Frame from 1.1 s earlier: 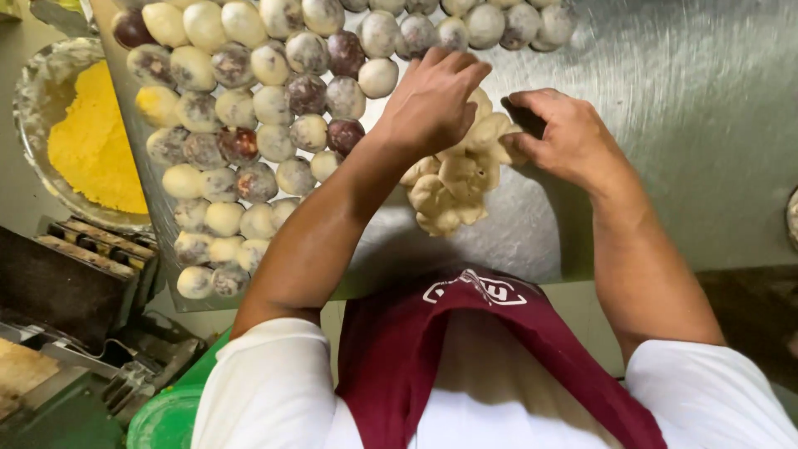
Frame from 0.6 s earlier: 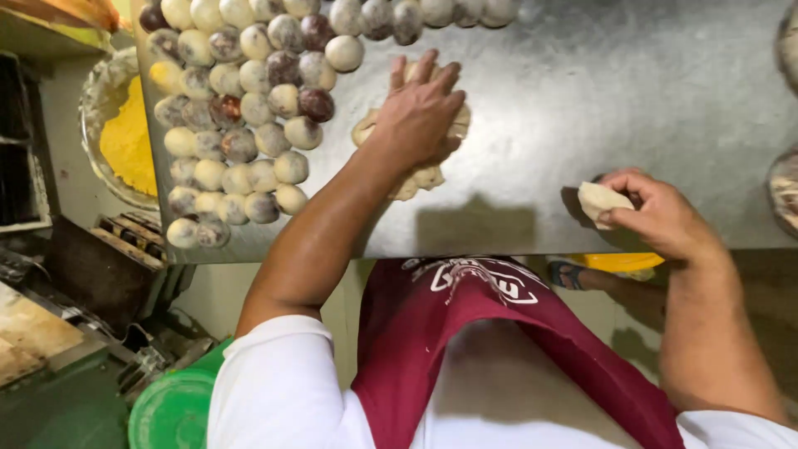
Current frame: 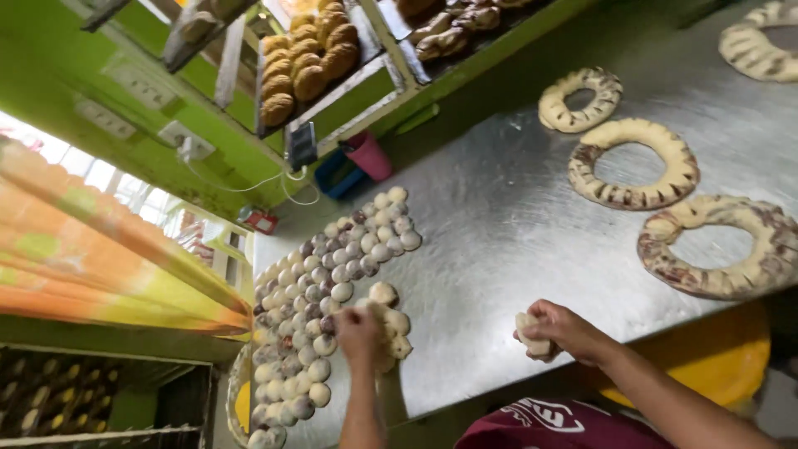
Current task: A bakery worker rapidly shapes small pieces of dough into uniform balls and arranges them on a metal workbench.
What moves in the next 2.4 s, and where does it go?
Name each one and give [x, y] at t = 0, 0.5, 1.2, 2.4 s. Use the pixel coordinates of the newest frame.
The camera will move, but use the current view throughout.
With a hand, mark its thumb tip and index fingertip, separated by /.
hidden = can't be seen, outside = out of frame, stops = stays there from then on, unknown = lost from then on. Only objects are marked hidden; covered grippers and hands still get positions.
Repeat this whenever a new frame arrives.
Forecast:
left hand: [365, 310]/[360, 314] [427, 326]/[409, 320] [496, 307]/[481, 307] [488, 288]/[470, 295]
right hand: [524, 330]/[527, 320] [527, 314]/[529, 304] [507, 283]/[522, 279] [502, 256]/[511, 260]

